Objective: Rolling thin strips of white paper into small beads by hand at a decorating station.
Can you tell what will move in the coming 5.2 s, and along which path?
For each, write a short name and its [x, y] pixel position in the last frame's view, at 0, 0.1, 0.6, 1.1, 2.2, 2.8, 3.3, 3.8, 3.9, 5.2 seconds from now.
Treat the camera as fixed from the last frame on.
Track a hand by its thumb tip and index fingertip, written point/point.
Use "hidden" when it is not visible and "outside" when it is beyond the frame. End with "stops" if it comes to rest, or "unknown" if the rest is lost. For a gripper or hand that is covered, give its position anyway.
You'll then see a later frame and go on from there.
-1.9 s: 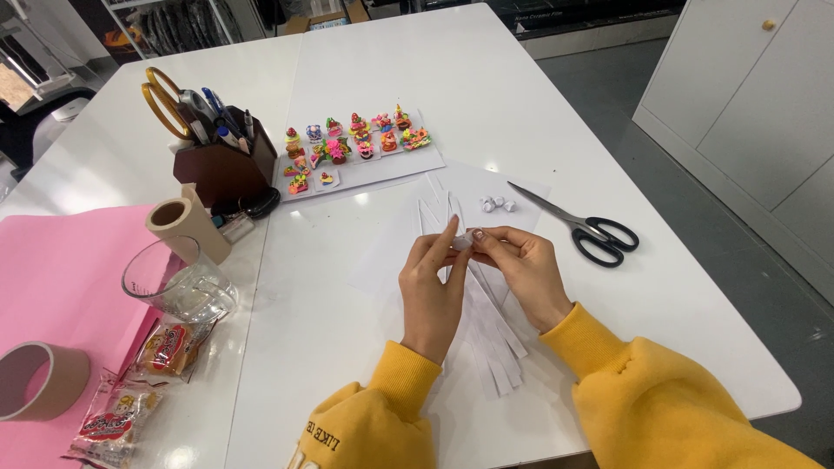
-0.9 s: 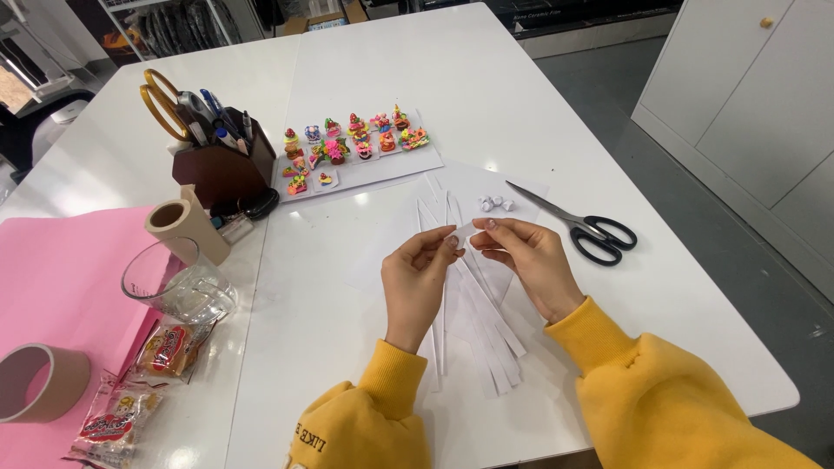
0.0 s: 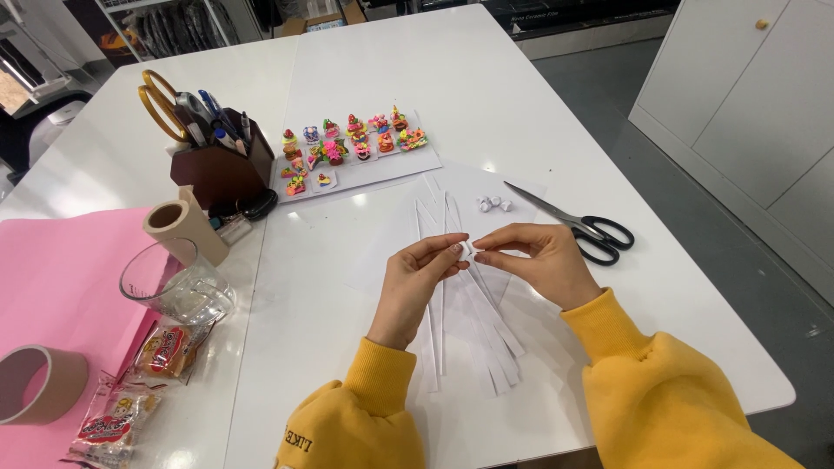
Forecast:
right hand: [482, 264]/[476, 244] [481, 264]/[476, 245] [484, 257]/[480, 242] [483, 253]/[485, 219] [477, 244]/[478, 241] [476, 241]/[478, 226] [483, 248]/[471, 232] [480, 272]/[473, 260] [478, 273]/[472, 262] [476, 247]/[478, 236]

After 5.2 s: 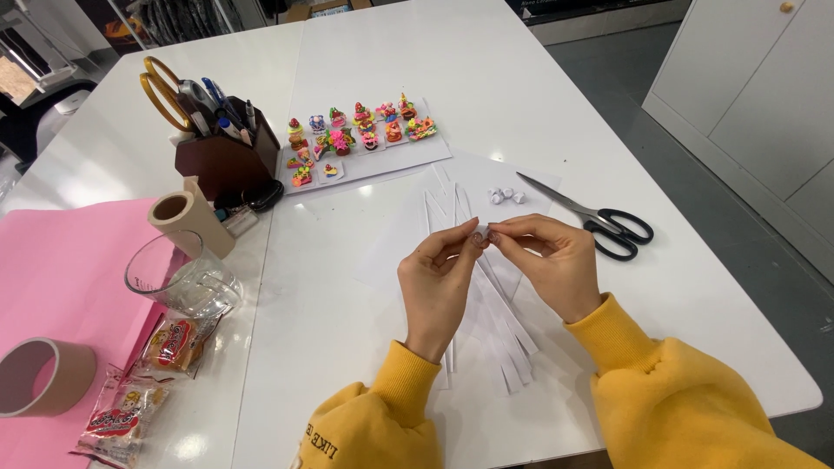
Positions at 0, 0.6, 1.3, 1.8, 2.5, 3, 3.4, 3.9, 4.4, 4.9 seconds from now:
right hand: [489, 240]/[491, 230] [491, 238]/[498, 226] [492, 239]/[493, 225] [492, 240]/[499, 215] [490, 239]/[498, 225] [492, 238]/[493, 226] [492, 239]/[495, 226] [494, 237]/[500, 218] [498, 240]/[493, 223] [486, 240]/[495, 227]

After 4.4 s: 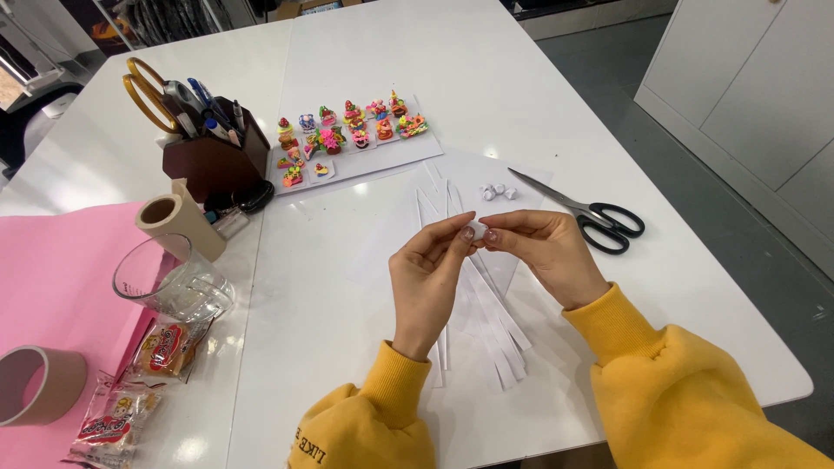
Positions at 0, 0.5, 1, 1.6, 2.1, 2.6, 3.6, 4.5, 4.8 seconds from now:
left hand: [471, 234]/[471, 216] [469, 236]/[472, 220] [475, 237]/[475, 216] [477, 239]/[477, 220] [471, 235]/[471, 215] [478, 239]/[477, 219] [480, 245]/[470, 218] [465, 248]/[457, 229] [479, 244]/[469, 225]
right hand: [488, 236]/[483, 220] [476, 237]/[484, 223] [497, 231]/[485, 225] [495, 237]/[488, 223] [486, 232]/[485, 221] [495, 231]/[484, 225] [490, 225]/[480, 228] [469, 243]/[466, 225] [481, 231]/[475, 215]

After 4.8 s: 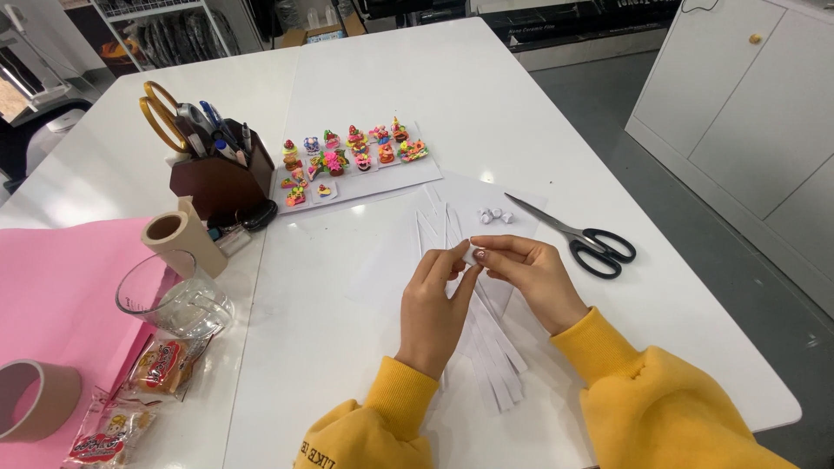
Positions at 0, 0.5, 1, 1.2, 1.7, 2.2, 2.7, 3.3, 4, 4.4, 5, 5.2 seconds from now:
right hand: [478, 255]/[471, 239] [467, 261]/[468, 240] [474, 260]/[473, 245] [478, 259]/[474, 240] [483, 251]/[479, 236] [483, 252]/[481, 240] [479, 256]/[477, 241] [479, 267]/[480, 251] [481, 264]/[481, 253] [480, 265]/[480, 257] stops

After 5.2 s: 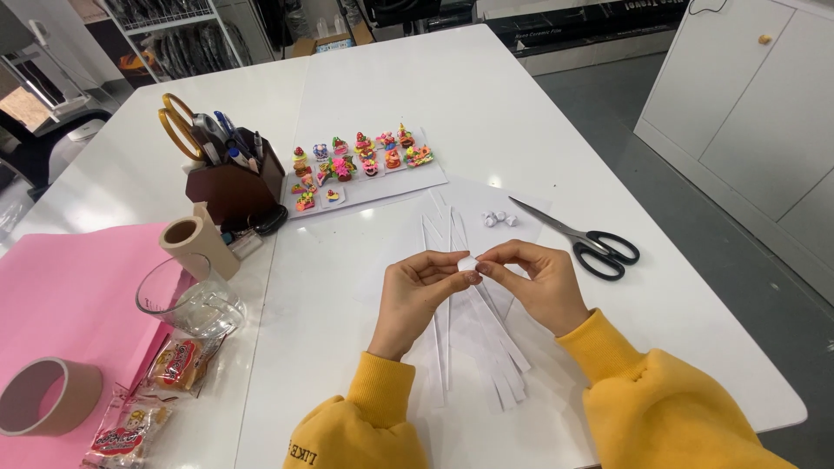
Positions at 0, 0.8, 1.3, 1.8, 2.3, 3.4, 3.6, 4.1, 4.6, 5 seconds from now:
left hand: [480, 279]/[469, 258] [469, 261]/[472, 253] [481, 274]/[475, 256] [472, 261]/[467, 236] [471, 262]/[473, 243] [477, 267]/[473, 255] [477, 263]/[472, 250] [481, 268]/[473, 252] [476, 263]/[462, 236] [477, 263]/[473, 249]

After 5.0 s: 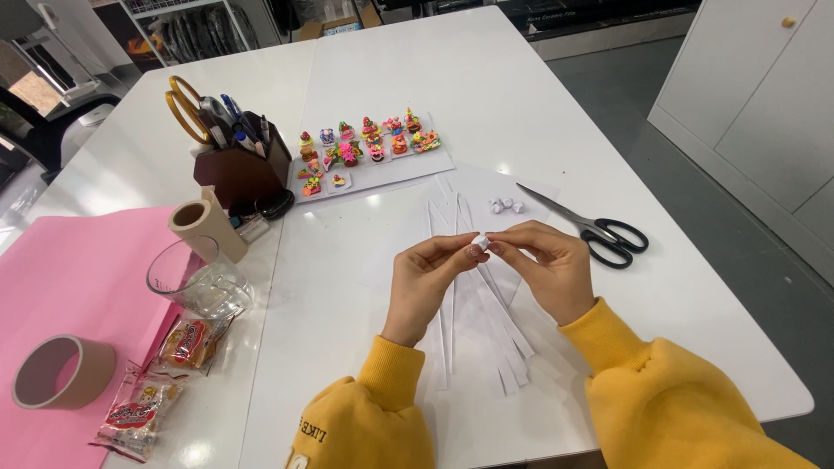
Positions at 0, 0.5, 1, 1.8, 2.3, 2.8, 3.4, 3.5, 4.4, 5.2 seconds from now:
left hand: [483, 250]/[479, 236] [484, 251]/[481, 239] [484, 254]/[475, 236] [488, 258]/[481, 240] [488, 255]/[476, 233] [482, 247]/[472, 233] [485, 258]/[475, 244] [484, 259]/[475, 244] [469, 239]/[477, 226] [471, 243]/[473, 236]

